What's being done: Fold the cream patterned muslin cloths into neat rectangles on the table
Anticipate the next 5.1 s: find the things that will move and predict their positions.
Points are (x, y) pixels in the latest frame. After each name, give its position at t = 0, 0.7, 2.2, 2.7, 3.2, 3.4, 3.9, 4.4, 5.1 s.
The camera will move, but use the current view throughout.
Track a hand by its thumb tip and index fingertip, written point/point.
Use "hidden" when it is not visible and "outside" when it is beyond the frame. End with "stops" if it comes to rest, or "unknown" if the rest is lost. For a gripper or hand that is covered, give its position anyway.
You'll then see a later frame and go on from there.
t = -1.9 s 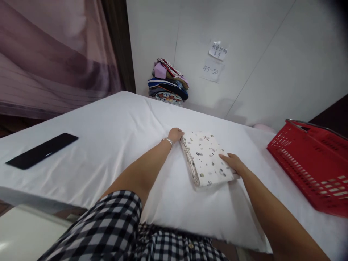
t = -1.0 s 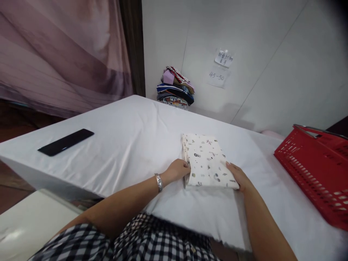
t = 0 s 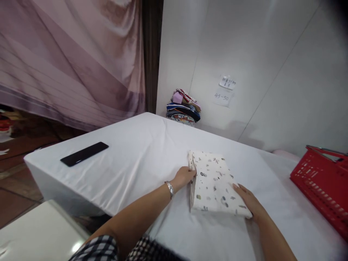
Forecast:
left hand: (194, 173)/(192, 179) (192, 166)/(190, 171) (193, 156)/(190, 156) (196, 178)/(190, 179) (194, 177)/(189, 176) (197, 181)/(193, 180) (194, 177)/(190, 176) (192, 179)/(189, 171) (205, 212)/(211, 201)

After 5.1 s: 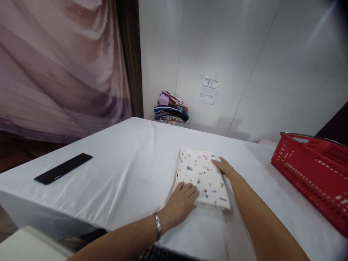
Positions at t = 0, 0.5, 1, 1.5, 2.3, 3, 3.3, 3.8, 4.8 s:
cream patterned muslin cloth: (202, 178) (205, 179) (200, 181) (199, 183) (201, 184) (205, 182) (209, 181) (208, 178) (205, 179)
left hand: (197, 207)/(202, 195) (174, 171)/(184, 166) (181, 167)/(179, 159) (181, 168)/(179, 159) (177, 161)/(177, 161) (177, 161)/(178, 160) (176, 160)/(175, 158) (185, 170)/(184, 163) (180, 173)/(184, 170)
right hand: (212, 160)/(219, 157) (238, 191)/(246, 186) (219, 157)/(217, 158) (215, 153)/(215, 155) (214, 154)/(214, 156) (216, 158)/(219, 163) (224, 159)/(228, 164) (223, 160)/(227, 163) (218, 156)/(219, 160)

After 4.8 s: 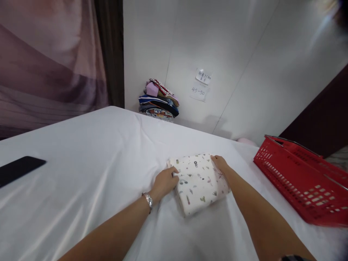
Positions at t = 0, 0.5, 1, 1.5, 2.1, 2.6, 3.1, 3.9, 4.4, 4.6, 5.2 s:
cream patterned muslin cloth: (200, 182) (198, 183) (198, 183) (200, 182) (201, 182) (202, 180) (196, 178) (196, 177) (193, 174) stops
left hand: (175, 178)/(178, 174) (175, 177)/(178, 174) (175, 176)/(178, 176) (177, 174)/(178, 178) (175, 170)/(177, 171) (188, 203)/(195, 191) (170, 186)/(180, 174) (218, 218)/(217, 212) (223, 219)/(219, 212) (223, 220)/(219, 212) (222, 223)/(223, 212)
right hand: (212, 156)/(212, 160) (210, 155)/(211, 156) (209, 153)/(210, 156) (212, 160)/(215, 164) (223, 175)/(220, 180) (226, 182)/(223, 181) (218, 194)/(222, 185) (222, 217)/(220, 215) (229, 185)/(228, 185) (223, 176)/(223, 180) (224, 175)/(222, 176)

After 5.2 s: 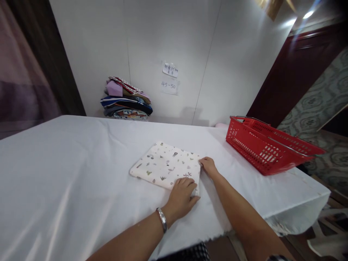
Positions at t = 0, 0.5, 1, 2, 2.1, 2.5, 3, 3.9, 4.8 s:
left hand: (199, 199)/(198, 190) (199, 201)/(198, 192) (198, 202)/(198, 191) (176, 186)/(183, 184) (163, 183)/(172, 179) (164, 182)/(161, 171) (158, 188)/(159, 175) (158, 187)/(162, 182) (165, 185)/(169, 175)
right hand: (199, 159)/(199, 161) (198, 156)/(199, 154) (185, 163)/(187, 155) (190, 156)/(192, 160) (192, 159)/(193, 164) (192, 164)/(193, 167) (188, 177)/(185, 168) (186, 180)/(180, 176) (167, 156)/(168, 147)

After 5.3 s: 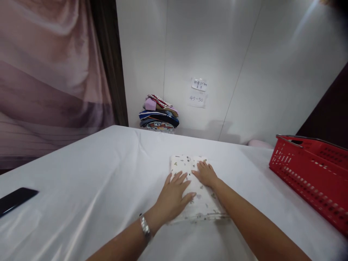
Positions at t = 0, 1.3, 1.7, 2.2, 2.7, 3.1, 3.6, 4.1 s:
cream patterned muslin cloth: (196, 189) (197, 186) (192, 185) stops
left hand: (192, 196)/(191, 186) (177, 183)/(171, 171) (176, 184)/(174, 171) (215, 235)/(213, 210) (217, 229)/(217, 216) (217, 221)/(216, 219) (216, 217)/(216, 223) (216, 219)/(216, 224)
right hand: (192, 170)/(196, 164) (218, 197)/(224, 187) (209, 203)/(218, 191) (217, 199)/(218, 191) (219, 212)/(217, 203) (219, 218)/(221, 222) (218, 223)/(222, 227) (222, 225)/(224, 230)

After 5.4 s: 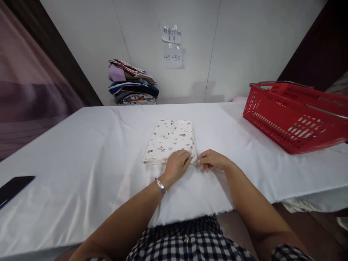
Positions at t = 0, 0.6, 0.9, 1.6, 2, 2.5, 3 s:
left hand: (191, 158)/(192, 158) (191, 159)/(193, 158) (193, 162)/(194, 157) (191, 158)/(192, 156) (193, 162)/(194, 156) (188, 157)/(191, 152) (187, 156)/(189, 151)

